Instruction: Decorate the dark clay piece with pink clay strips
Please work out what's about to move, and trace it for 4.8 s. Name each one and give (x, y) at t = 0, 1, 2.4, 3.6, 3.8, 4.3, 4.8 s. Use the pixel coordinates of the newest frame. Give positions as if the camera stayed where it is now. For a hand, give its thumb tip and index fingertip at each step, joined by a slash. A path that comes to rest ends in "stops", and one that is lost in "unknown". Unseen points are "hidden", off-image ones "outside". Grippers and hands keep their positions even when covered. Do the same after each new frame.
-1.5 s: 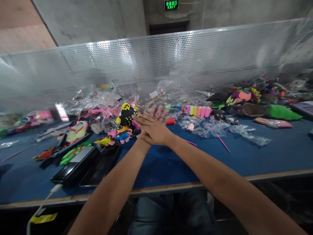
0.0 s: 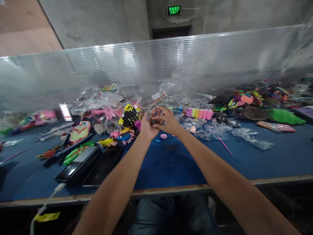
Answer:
dark clay piece: (155, 121) (162, 113) (163, 116) (169, 110) (176, 109) (173, 113) (161, 120)
left hand: (147, 112)/(156, 107) (160, 111)/(163, 113) (158, 112)/(162, 115) (162, 113)/(163, 118) (174, 146)/(174, 138) (173, 129)/(173, 126) (165, 123)/(164, 120)
right hand: (153, 126)/(151, 119) (160, 116)/(158, 109) (159, 118)/(157, 112) (165, 114)/(165, 108) (171, 112)/(171, 107) (168, 113)/(169, 112) (165, 117)/(164, 114)

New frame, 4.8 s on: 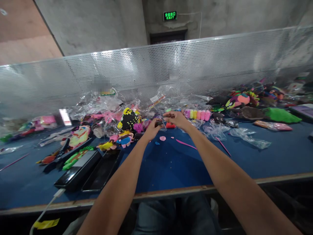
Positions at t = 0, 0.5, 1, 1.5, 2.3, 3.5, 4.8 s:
left hand: (164, 125)/(162, 122) (164, 126)/(163, 126) (164, 125)/(162, 125) (160, 118)/(160, 121) (160, 118)/(161, 123) (162, 121)/(161, 122) (158, 117)/(159, 122)

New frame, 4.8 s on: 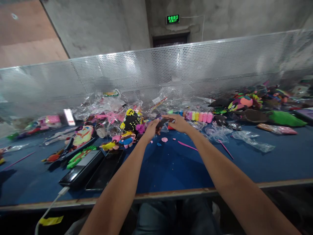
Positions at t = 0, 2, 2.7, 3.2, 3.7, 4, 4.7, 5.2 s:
left hand: (160, 118)/(161, 124) (158, 117)/(167, 116) (155, 115)/(166, 113) (161, 118)/(167, 112) unknown
right hand: (169, 124)/(161, 117) (155, 125)/(152, 118) (157, 123)/(157, 125) (150, 128)/(150, 114) (149, 131)/(146, 121) (153, 123)/(151, 115) (141, 137)/(138, 122) (153, 130)/(149, 123)

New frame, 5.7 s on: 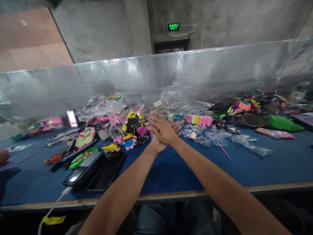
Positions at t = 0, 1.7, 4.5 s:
left hand: (161, 122)/(171, 118) (154, 123)/(157, 115) (158, 122)/(160, 122)
right hand: (149, 129)/(145, 119) (145, 137)/(144, 119) (189, 169)/(185, 177)

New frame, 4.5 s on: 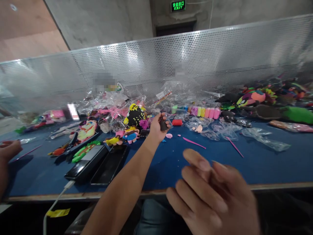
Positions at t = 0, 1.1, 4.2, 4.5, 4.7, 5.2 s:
left hand: (161, 114)/(164, 115) (162, 113)/(164, 114) (155, 107)/(166, 102) (163, 113)/(169, 108) (160, 109)/(167, 107) (161, 109)/(161, 109)
right hand: (204, 169)/(199, 179) (185, 174)/(183, 184) (150, 136)/(145, 119) (154, 126)/(149, 112) (166, 115)/(162, 107) (166, 118)/(161, 109)

